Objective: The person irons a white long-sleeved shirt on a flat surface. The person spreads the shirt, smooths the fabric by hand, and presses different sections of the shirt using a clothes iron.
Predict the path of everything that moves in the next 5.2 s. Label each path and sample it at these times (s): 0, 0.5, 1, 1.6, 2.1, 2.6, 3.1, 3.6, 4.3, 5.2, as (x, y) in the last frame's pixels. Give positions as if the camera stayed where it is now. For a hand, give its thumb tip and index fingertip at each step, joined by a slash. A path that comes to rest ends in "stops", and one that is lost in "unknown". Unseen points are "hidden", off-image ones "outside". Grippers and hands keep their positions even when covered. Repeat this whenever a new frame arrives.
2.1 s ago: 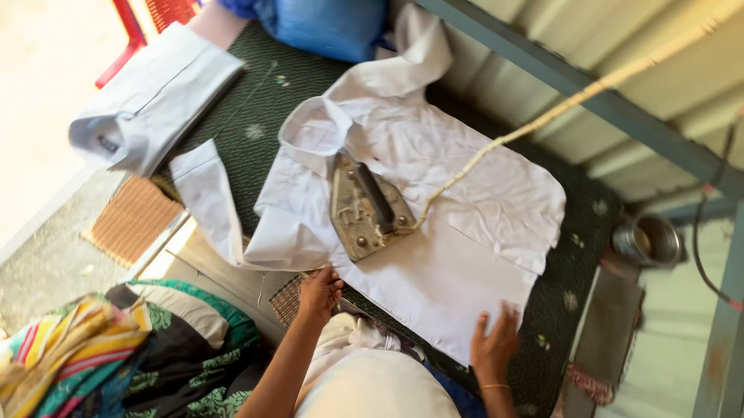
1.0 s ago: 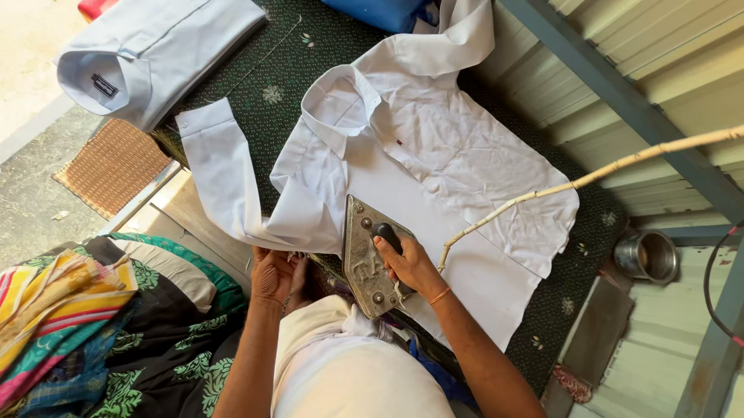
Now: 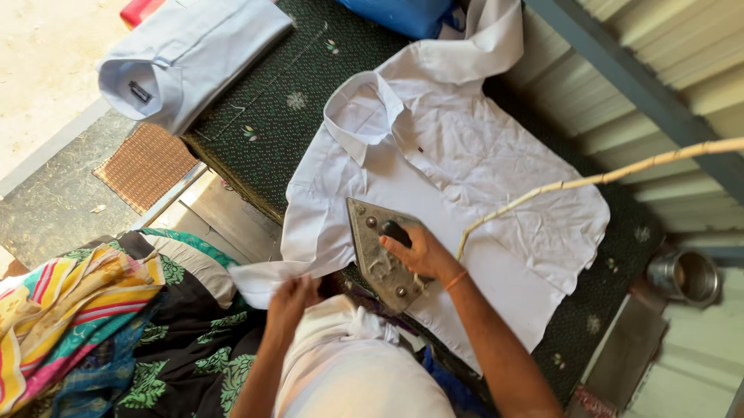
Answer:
metal clothes iron with black handle: (388, 251) (388, 225) (372, 191) (350, 172) (336, 165) (339, 165) (339, 165) (339, 165) (366, 192) (511, 325)
white long-sleeved shirt: (453, 211) (448, 197) (453, 191) (443, 196) stops
left hand: (308, 277)/(313, 286) (356, 134)/(349, 129) (365, 127)/(351, 124) (297, 186)/(292, 196) (296, 187)/(293, 191) (362, 274)/(357, 268) (429, 325)/(430, 318) (316, 164)/(310, 128) (366, 181)/(372, 168) (428, 238)/(414, 200)
right hand: (382, 241)/(392, 250) (374, 208)/(391, 211) (349, 170)/(370, 173) (326, 151)/(346, 151) (308, 145)/(335, 140) (526, 327)/(551, 315) (500, 310)/(527, 294) (417, 210)/(421, 191) (364, 183)/(365, 178) (516, 320)/(520, 321)

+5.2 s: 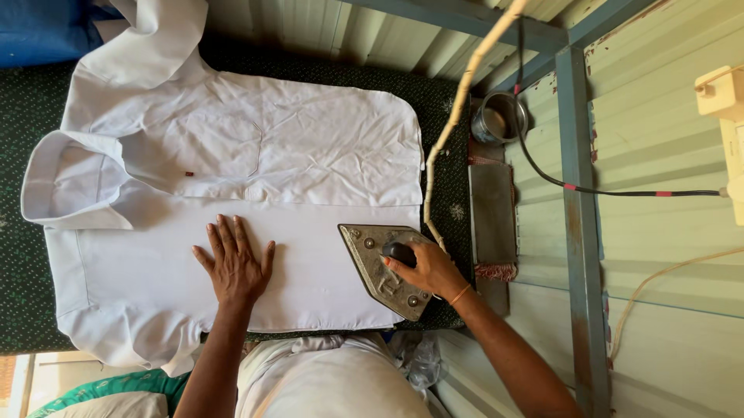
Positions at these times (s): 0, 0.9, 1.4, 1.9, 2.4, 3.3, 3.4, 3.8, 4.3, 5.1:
metal clothes iron with black handle: (391, 265) (398, 257) (398, 257) (398, 257) (398, 257) (398, 257) (391, 259) (393, 248) (410, 223) (407, 163)
left hand: (272, 244)/(233, 218) (243, 139)/(240, 120) (266, 130)/(261, 104) (282, 116)/(269, 86) (285, 119)/(269, 105) (287, 222)/(294, 202) (288, 223)/(298, 203) (283, 223)/(303, 203) (288, 163)/(290, 164) (341, 132)/(349, 122)
right hand: (386, 265)/(396, 255) (369, 153)/(369, 128) (418, 139)/(425, 129) (408, 114)/(419, 112) (391, 120)/(392, 109) (409, 258)/(415, 256) (397, 270)/(415, 266) (401, 251)/(407, 252) (414, 217)/(421, 226) (415, 142)/(418, 156)

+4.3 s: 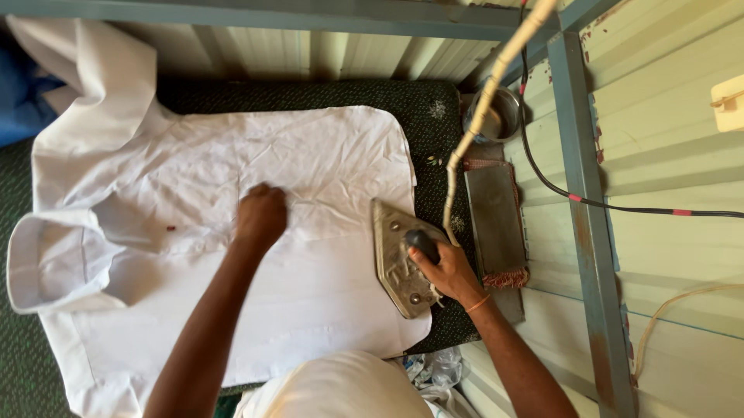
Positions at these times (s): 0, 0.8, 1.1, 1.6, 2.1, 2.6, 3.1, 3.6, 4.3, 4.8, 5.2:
metal clothes iron with black handle: (409, 255) (401, 193) (380, 181) (362, 150) (356, 144) (352, 153) (330, 199) (292, 152) (249, 131) (226, 144) (221, 117)
left hand: (278, 202)/(282, 202) (329, 165)/(337, 153) (282, 175)/(292, 154) (257, 117)/(260, 112) (254, 139)/(253, 139) (346, 251)/(346, 233) (255, 198)/(248, 183) (192, 144)/(193, 131) (192, 134)/(193, 105) (165, 158)/(146, 115) (171, 131)/(156, 86)
right hand: (411, 253)/(421, 257) (407, 172)/(411, 183) (373, 168)/(385, 162) (354, 135)/(375, 132) (347, 129)/(366, 116) (345, 129)/(365, 121) (314, 198)/(326, 178) (275, 132)/(300, 126) (220, 110)/(246, 98) (207, 135)/(221, 113) (178, 85)/(194, 73)

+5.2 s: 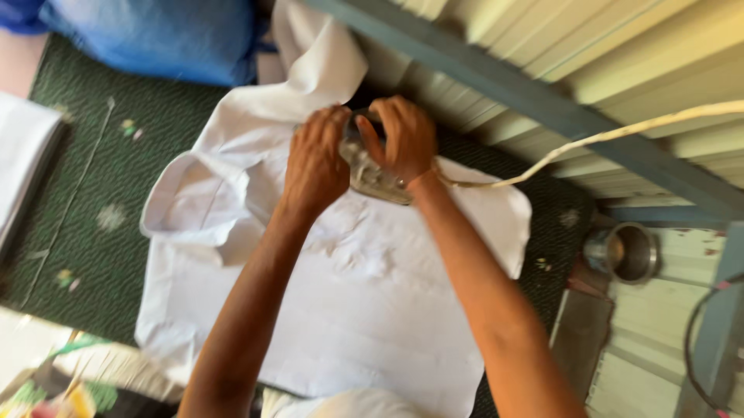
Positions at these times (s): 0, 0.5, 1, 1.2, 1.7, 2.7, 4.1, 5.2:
metal clothes iron with black handle: (374, 160) (366, 156) (430, 214) (468, 221) (480, 217) (433, 305) (293, 181) (240, 174)
left hand: (327, 156)/(338, 115) (372, 159)/(370, 145) (441, 208)/(435, 210) (487, 221)/(481, 221) (425, 320)/(424, 282) (226, 198)/(208, 195) (204, 212)/(201, 199) (205, 189)/(154, 147)
right hand: (359, 122)/(373, 114) (491, 221)/(501, 201) (506, 222)/(517, 205) (554, 247)/(561, 224) (493, 195)/(514, 182) (436, 305)/(447, 293) (274, 165)/(290, 143) (208, 154)/(235, 135)

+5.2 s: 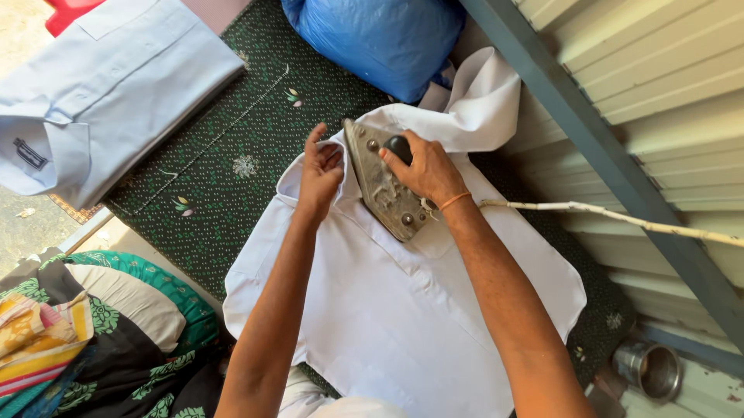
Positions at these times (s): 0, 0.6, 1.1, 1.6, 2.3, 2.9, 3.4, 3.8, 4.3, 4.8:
metal clothes iron with black handle: (387, 178) (376, 172) (396, 165) (411, 198) (491, 233) (523, 242) (476, 311) (465, 334) (433, 287) (404, 255)
left hand: (340, 176)/(322, 127) (330, 225)/(334, 207) (377, 188)/(390, 156) (406, 201)/(406, 185) (492, 230)/(490, 227) (428, 341)/(431, 305) (352, 227)/(344, 213) (371, 204)/(340, 179) (343, 192)/(351, 158) (338, 196)/(347, 187)
right hand: (382, 153)/(402, 147) (367, 144)/(389, 136) (537, 295)/(556, 286) (542, 316)/(560, 309) (557, 287)/(572, 276) (535, 222)/(550, 212) (487, 293)/(506, 292) (474, 320)/(476, 327) (439, 267)/(444, 277) (406, 229)/(419, 243)

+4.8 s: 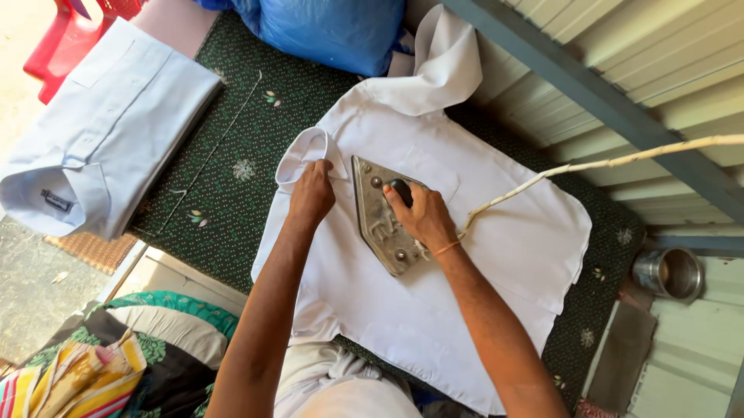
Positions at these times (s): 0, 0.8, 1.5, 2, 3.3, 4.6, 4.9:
metal clothes iron with black handle: (389, 214) (363, 171) (411, 294) outside (618, 388) stops
white long-sleeved shirt: (418, 238) (418, 238) (418, 238) (418, 238) (418, 238) (680, 110) (540, 145)
left hand: (322, 177)/(329, 168) (272, 212)/(262, 224) (302, 242)/(291, 225) (401, 301)/(374, 258) (334, 169)/(302, 133) (448, 162)/(442, 151) (425, 177)/(414, 160)
right hand: (385, 188)/(403, 200) (365, 134)/(384, 152) (395, 270)/(403, 270) (534, 402)/(515, 402) (501, 288)/(531, 280) outside (566, 59)/(574, 52)

